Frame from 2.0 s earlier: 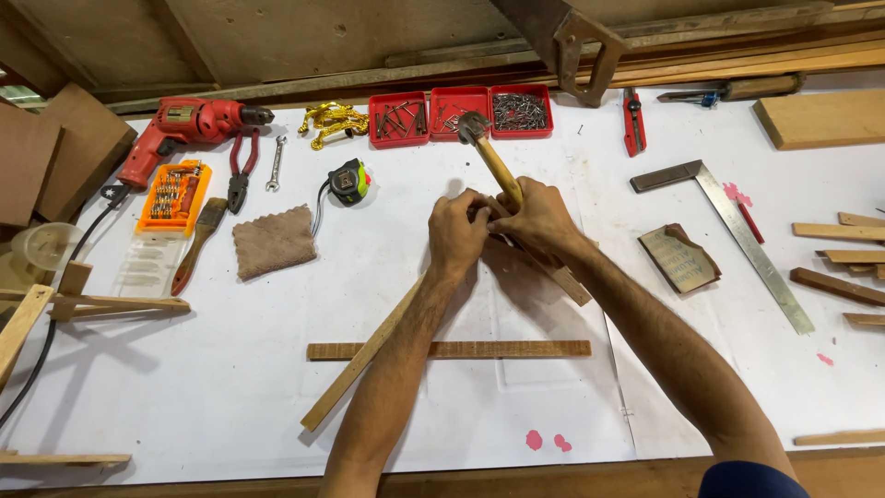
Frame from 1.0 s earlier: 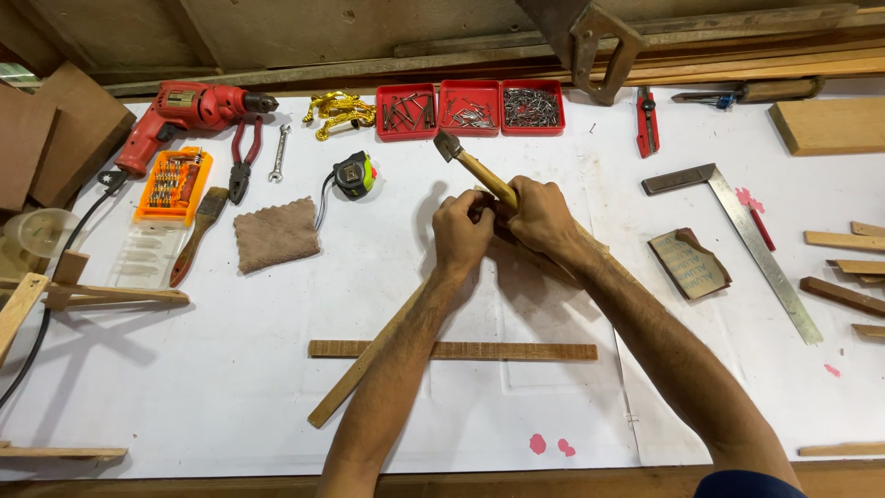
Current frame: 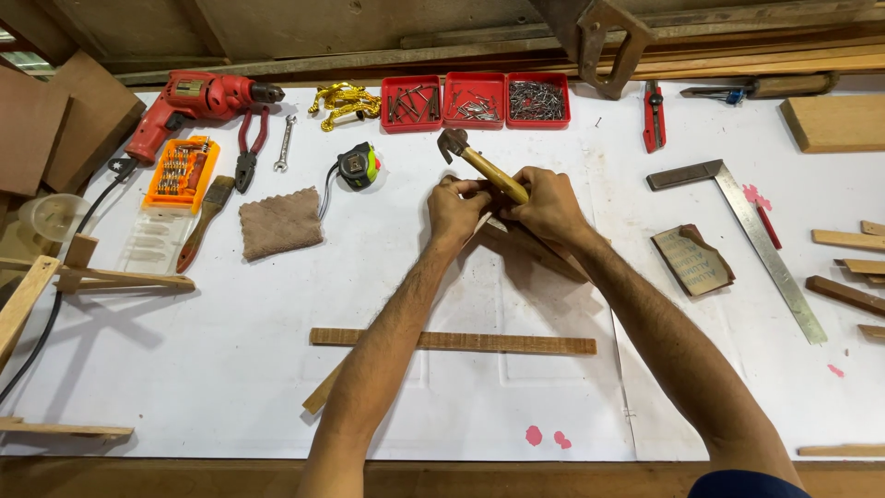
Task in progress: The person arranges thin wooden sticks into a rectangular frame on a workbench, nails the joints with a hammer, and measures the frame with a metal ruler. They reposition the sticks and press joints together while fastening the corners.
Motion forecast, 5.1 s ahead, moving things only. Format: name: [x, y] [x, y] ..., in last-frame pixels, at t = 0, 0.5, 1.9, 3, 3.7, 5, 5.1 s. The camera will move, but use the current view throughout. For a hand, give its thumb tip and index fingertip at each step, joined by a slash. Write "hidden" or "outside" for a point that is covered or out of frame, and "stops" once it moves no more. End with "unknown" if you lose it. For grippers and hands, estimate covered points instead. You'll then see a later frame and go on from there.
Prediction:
claw hammer with wooden handle: [498, 177] [498, 178] [555, 210] [580, 193] [588, 193] stops
long light wooden stick: [387, 318] [384, 317] [387, 324] [379, 337] hidden hidden hidden
left hand: [489, 196]/[482, 187] [486, 202]/[484, 190] [508, 194]/[499, 193] [504, 201]/[502, 196] [503, 198]/[499, 188] [496, 212]/[495, 195] [496, 214]/[496, 203]
right hand: [502, 215]/[512, 192] [502, 216]/[513, 193] [558, 236]/[562, 221] [575, 213]/[586, 198] [513, 225]/[519, 198] [499, 216]/[503, 198] [499, 214]/[506, 194]

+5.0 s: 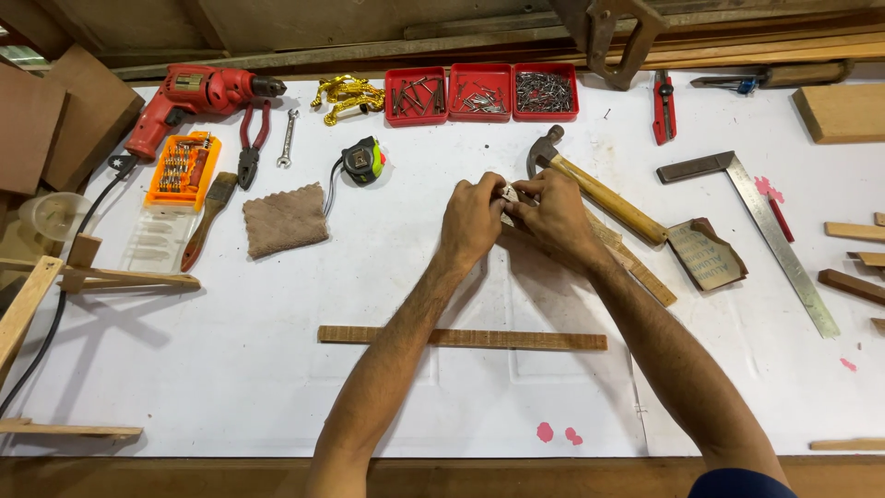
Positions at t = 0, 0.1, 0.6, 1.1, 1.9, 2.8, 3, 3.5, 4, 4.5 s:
metal try square ruler: [759, 216] [759, 216] [759, 216] [759, 216] [779, 201] [566, 212] [537, 229] [531, 225] [523, 220] [519, 221]
short light wooden stick: [539, 221] [539, 219] [533, 219] [546, 210] [546, 210] [546, 210] [546, 210] [546, 210] [537, 204] [533, 205]
left hand: [503, 203]/[502, 185] [503, 205]/[503, 193] [498, 218]/[492, 195] [638, 220]/[636, 205] [751, 228]/[754, 202] [516, 211]/[499, 167] [492, 221]/[471, 185] [493, 234]/[479, 191] [493, 232]/[483, 190] [493, 233]/[487, 193]
right hand: [506, 207]/[510, 188] [506, 204]/[513, 185] [509, 209]/[514, 184] [664, 194]/[674, 171] [771, 231]/[785, 227] [602, 249]/[617, 223] [558, 264]/[572, 237] [549, 256]/[567, 236] [531, 203]/[533, 191] [520, 200]/[520, 183]

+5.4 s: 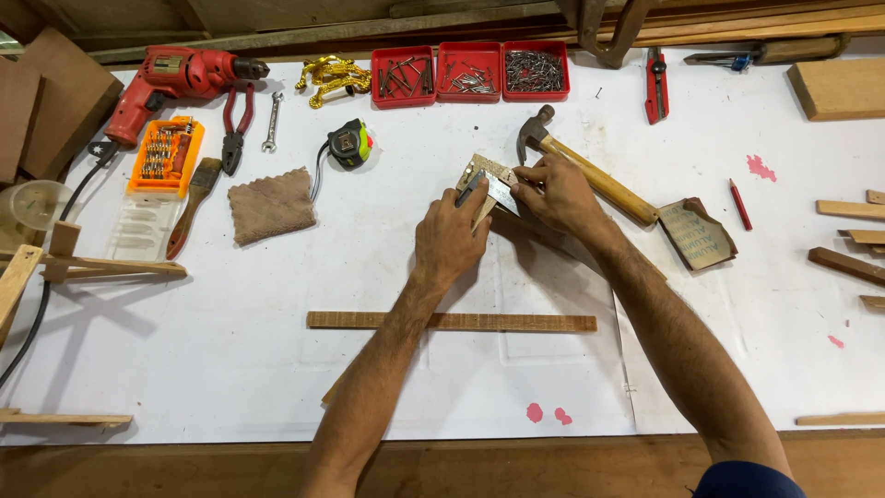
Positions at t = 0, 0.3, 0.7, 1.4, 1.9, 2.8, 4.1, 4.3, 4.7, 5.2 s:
metal try square ruler: [512, 205] [509, 202] [512, 202] [512, 201] [513, 200] [420, 193] [421, 167] [420, 169] [412, 183] [416, 178]
short light wooden stick: [526, 191] [526, 190] [528, 188] [528, 188] [529, 188] [542, 217] [551, 207] [552, 206] [551, 208] [549, 214]
left hand: [488, 221]/[484, 180] [490, 222]/[492, 183] [488, 220]/[493, 183] [489, 217]/[493, 183] [478, 211]/[488, 178] [375, 208]/[375, 211] [390, 203]/[361, 199] [389, 200]/[366, 204] [391, 210]/[366, 213] [513, 219]/[509, 184]
right hand: [512, 191]/[518, 177] [512, 189]/[516, 174] [511, 189]/[515, 173] [511, 188]/[516, 174] [518, 195]/[519, 186] [532, 177]/[525, 188] [518, 204]/[514, 186] [520, 206]/[513, 189] [519, 203]/[511, 190] [524, 192]/[516, 184]

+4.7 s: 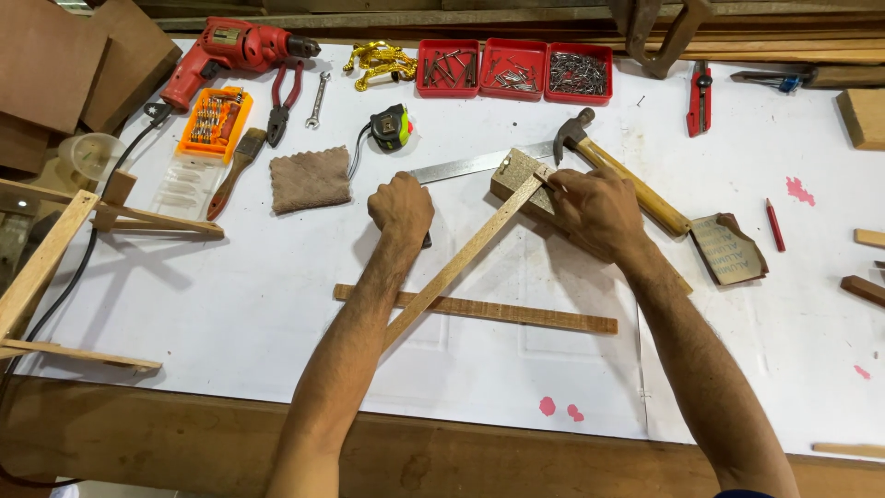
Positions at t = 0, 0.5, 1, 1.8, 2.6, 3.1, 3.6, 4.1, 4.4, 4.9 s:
claw hammer with wooden handle: [622, 176] [622, 176] [604, 167] [601, 169] [595, 178] [606, 183] [621, 187] [602, 176] stops
long light wooden stick: [448, 274] [436, 283] [427, 283] [423, 283] [422, 285] [427, 280] [416, 259] stops
left hand: [425, 194]/[400, 195] [548, 213]/[548, 179] [544, 218]/[547, 183] [545, 217]/[542, 182] [543, 222]/[544, 181] [520, 220]/[546, 185] [528, 207]/[562, 180] stops
right hand: [556, 198]/[549, 185] [562, 187]/[555, 179] [593, 159]/[602, 139] [587, 171]/[582, 154] [583, 178]/[579, 161] [585, 199]/[601, 182] [603, 205]/[620, 192] [591, 187]/[595, 173] stops

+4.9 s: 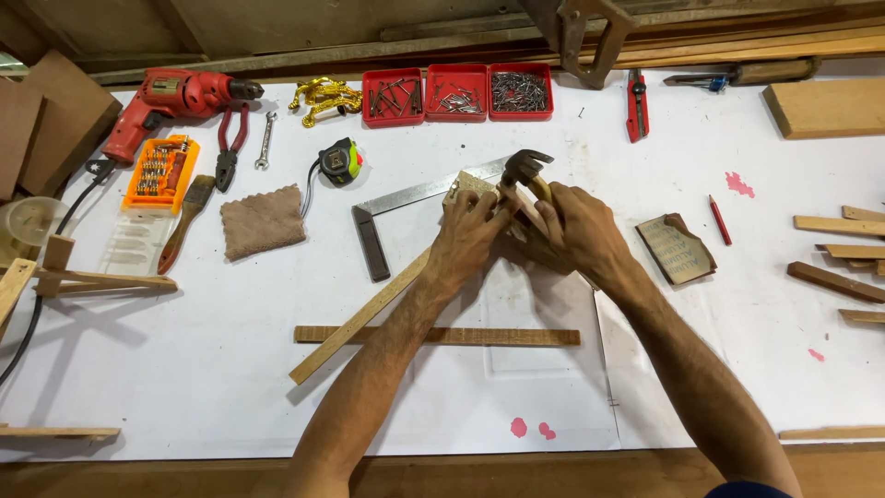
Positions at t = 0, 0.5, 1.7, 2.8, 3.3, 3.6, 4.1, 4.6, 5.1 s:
claw hammer with wooden handle: [545, 194] [544, 196] [639, 220] stops
long light wooden stick: [389, 293] [389, 291] [393, 282] [393, 324] [308, 356] [309, 368] [317, 344] [349, 296] [338, 311]
short light wooden stick: [539, 224] [538, 223] [554, 238] [514, 250] [464, 261] [476, 275] [451, 242] [468, 196] [460, 209]
long brown wooden stick: [437, 335] [437, 335] [437, 335] [437, 335] [437, 335] [441, 336] [442, 326] [448, 319] [446, 317]
left hand: [493, 232]/[517, 200] [491, 231]/[511, 209] [508, 184]/[504, 182] [476, 215]/[479, 207] [424, 242]/[428, 221] [438, 255]/[442, 231] [483, 262]/[500, 257] [499, 214]/[519, 207] [505, 234]/[516, 204]
right hand: [541, 204]/[546, 199] [538, 207]/[544, 201] [604, 212]/[617, 194] [525, 283]/[524, 243] [492, 308]/[490, 269] [528, 341]/[536, 322] [559, 298]/[539, 294] [528, 258]/[523, 240] [526, 251]/[556, 211]

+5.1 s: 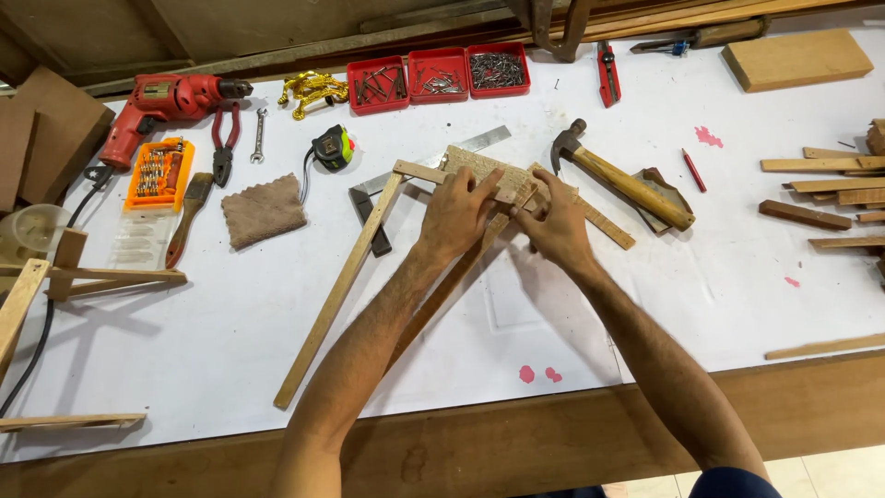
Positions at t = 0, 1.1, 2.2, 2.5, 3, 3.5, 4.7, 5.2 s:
long light wooden stick: [342, 288] [368, 190] [356, 181] [353, 192] [349, 200] [349, 196] [349, 197] [353, 205]
short light wooden stick: [451, 181] [505, 155] [484, 148] [482, 152] [478, 154] [478, 153] [478, 154] [484, 159]
long brown wooden stick: [445, 288] [425, 277] [414, 285] [411, 283] stops
left hand: [495, 202]/[503, 172] [514, 234]/[516, 196] [521, 203]/[516, 188] [521, 206]/[515, 197] [520, 207]/[516, 199] [518, 208]/[514, 202] [525, 206]/[514, 200] [519, 213]/[513, 198]
right hand: [516, 217]/[541, 179] [547, 188]/[546, 189] [530, 193]/[530, 190] [529, 197]/[529, 191] [526, 196]/[526, 189] [524, 198]/[524, 193] [524, 195]/[525, 190] [532, 196]/[533, 192]

